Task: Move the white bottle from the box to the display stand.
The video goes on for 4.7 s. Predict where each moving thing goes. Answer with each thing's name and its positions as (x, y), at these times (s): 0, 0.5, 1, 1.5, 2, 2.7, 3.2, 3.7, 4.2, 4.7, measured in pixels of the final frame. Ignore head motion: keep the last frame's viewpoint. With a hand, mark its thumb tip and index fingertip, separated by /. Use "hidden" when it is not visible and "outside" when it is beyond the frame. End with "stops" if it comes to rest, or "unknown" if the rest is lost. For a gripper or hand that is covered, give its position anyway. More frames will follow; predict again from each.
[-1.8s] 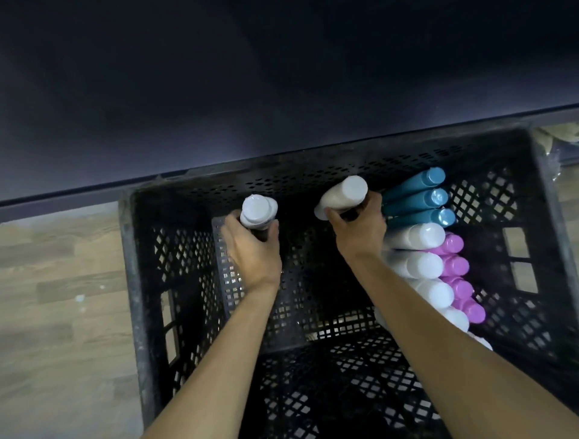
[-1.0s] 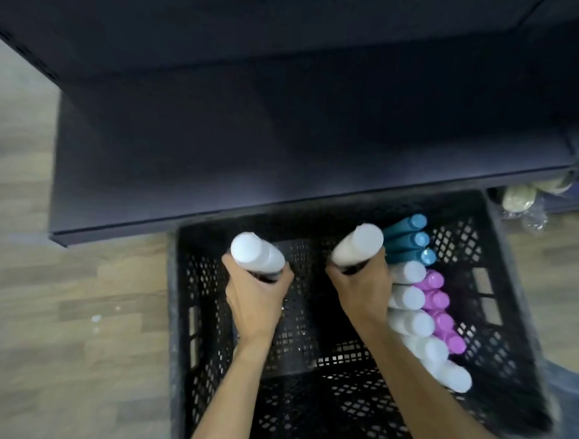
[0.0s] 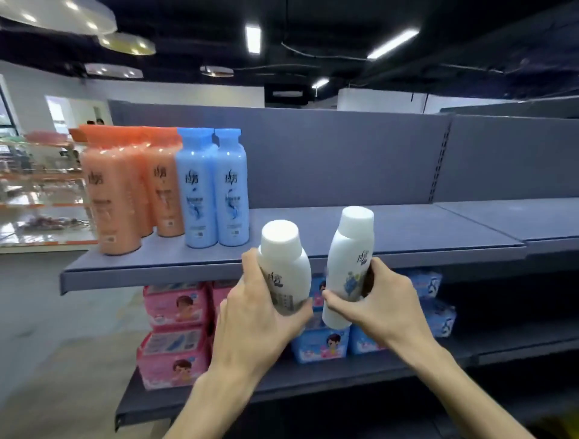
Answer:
white shampoo bottle: (284, 272) (289, 202) (287, 196) (284, 191) (271, 182) (263, 176) stops
white shampoo bottle: (348, 265) (347, 202) (332, 197) (321, 190) (303, 181) (292, 175) stops
left hand: (318, 304)/(274, 265) (310, 211)/(273, 198) (304, 211)/(272, 198) (298, 227)/(272, 220) (281, 211)/(266, 206) (275, 204)/(255, 199) (289, 206)/(275, 196) (339, 328)/(328, 310) outside outside
right hand: (326, 297)/(351, 279) (329, 222)/(352, 213) (319, 225)/(342, 211) (310, 228)/(330, 213) (294, 213)/(312, 200) (283, 203)/(303, 194) (290, 202)/(312, 188) (348, 307)/(362, 284) outside outside

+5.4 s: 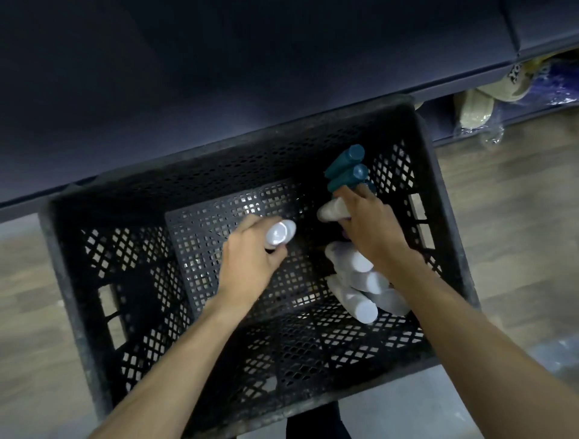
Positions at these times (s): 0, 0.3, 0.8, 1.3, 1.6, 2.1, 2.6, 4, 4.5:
white shampoo bottle: (335, 210) (282, 199) (260, 187) (270, 181) (274, 179) (265, 171) hidden hidden hidden
white shampoo bottle: (279, 234) (223, 211) (210, 199) (218, 199) (218, 197) (145, 225) hidden hidden hidden
left hand: (280, 246)/(283, 218) (224, 224)/(225, 197) (214, 211)/(203, 186) (241, 199)/(208, 199) (242, 196)/(209, 197) (206, 233)/(120, 205) unknown
right hand: (348, 214)/(337, 189) (299, 201)/(288, 181) (277, 195)/(275, 166) (259, 194)/(288, 173) (254, 190)/(288, 177) (225, 208)/(301, 152) unknown

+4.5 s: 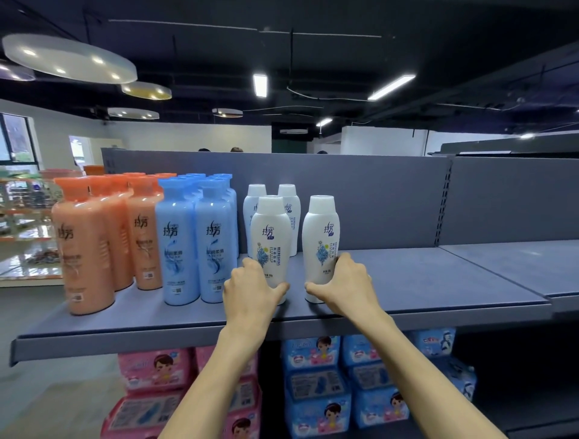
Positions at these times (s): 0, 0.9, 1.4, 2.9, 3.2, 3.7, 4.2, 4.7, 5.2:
white shampoo bottle: (320, 247) (297, 233) (292, 226) (287, 228) (287, 228) (287, 228) hidden hidden hidden
white shampoo bottle: (271, 247) (263, 233) (259, 227) (257, 227) (257, 227) (257, 227) hidden hidden hidden
left hand: (287, 279)/(254, 274) (276, 262)/(250, 253) (271, 252)/(249, 245) (279, 253)/(267, 239) (291, 296)/(272, 285) (339, 438)/(322, 423) outside outside outside
right hand: (308, 283)/(332, 268) (287, 263)/(308, 252) (281, 254)/(301, 243) (293, 251)/(314, 240) (322, 303)/(334, 294) outside/(377, 435) outside outside outside

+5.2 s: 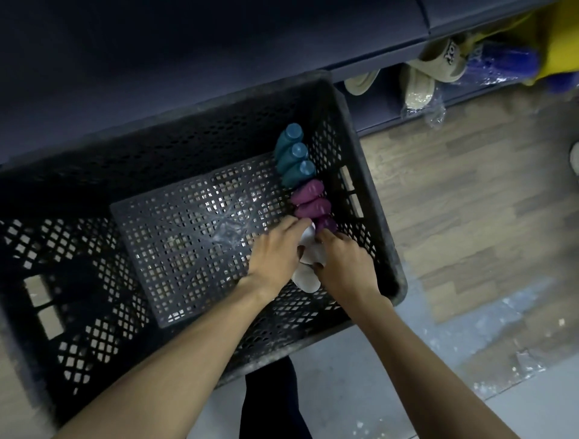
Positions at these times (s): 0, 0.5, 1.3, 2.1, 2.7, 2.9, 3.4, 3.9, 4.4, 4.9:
white shampoo bottle: (306, 234) (245, 231) (142, 199) (145, 194) (156, 182) (154, 182) (102, 217) hidden hidden hidden
white shampoo bottle: (313, 254) (283, 246) (185, 180) (193, 173) (213, 163) (212, 163) (182, 175) hidden hidden hidden
left hand: (296, 248)/(311, 221) (247, 241)/(248, 222) (135, 205)/(144, 181) (174, 207)/(138, 198) (182, 185)/(150, 185) (180, 187)/(149, 184) (149, 227)/(96, 200) unknown
right hand: (317, 256)/(319, 234) (285, 252)/(286, 231) (197, 175)/(192, 154) (188, 180)/(214, 158) (198, 185)/(223, 166) (195, 185)/(223, 163) (168, 200)/(204, 161) unknown

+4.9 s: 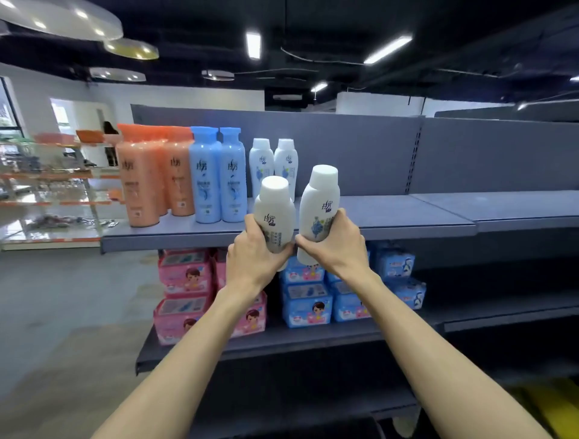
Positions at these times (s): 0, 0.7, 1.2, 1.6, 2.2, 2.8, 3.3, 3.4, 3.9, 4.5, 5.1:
white shampoo bottle: (273, 219) (277, 182) (270, 179) (265, 176) (262, 174) (262, 173) (262, 171) (262, 171) (262, 171) hidden hidden
white shampoo bottle: (318, 213) (320, 182) (303, 180) (293, 175) (288, 173) (288, 172) (288, 173) (288, 173) (288, 173) hidden hidden
left hand: (296, 240)/(261, 230) (296, 194)/(269, 187) (289, 194)/(261, 187) (277, 202)/(257, 192) (271, 197)/(254, 189) (270, 198)/(248, 186) (277, 197)/(272, 185) (279, 199)/(271, 187) (277, 234)/(265, 227) (298, 401)/(292, 385) outside
right hand: (295, 236)/(325, 224) (305, 199)/(327, 190) (290, 197)/(313, 188) (282, 200)/(303, 188) (280, 196)/(298, 189) (281, 197)/(297, 190) (293, 195)/(309, 182) (291, 196)/(306, 183) (286, 234)/(293, 221) (317, 395)/(323, 377) outside

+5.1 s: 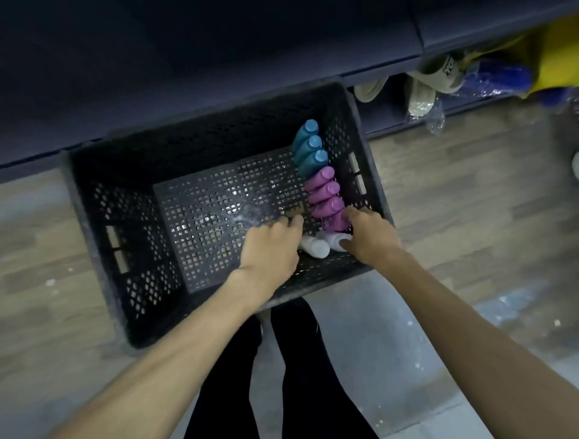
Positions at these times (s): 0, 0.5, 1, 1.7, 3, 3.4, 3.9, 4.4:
white shampoo bottle: (314, 246) (324, 249) (294, 241) (210, 178) (205, 160) (205, 160) (189, 162) (1, 100)
white shampoo bottle: (337, 241) (335, 236) (310, 230) (242, 166) (249, 148) (249, 146) (244, 140) (139, 46)
left hand: (292, 240)/(295, 216) (312, 247)/(323, 242) (283, 245)/(289, 230) (198, 182)/(198, 160) (226, 173)/(201, 171) (225, 171)/(199, 167) (209, 178)/(175, 161) (76, 152)/outside
right hand: (342, 240)/(345, 219) (349, 238)/(346, 229) (317, 238)/(317, 217) (247, 166)/(250, 148) (237, 169)/(259, 154) (233, 165)/(259, 148) (228, 166)/(255, 140) (103, 126)/(173, 71)

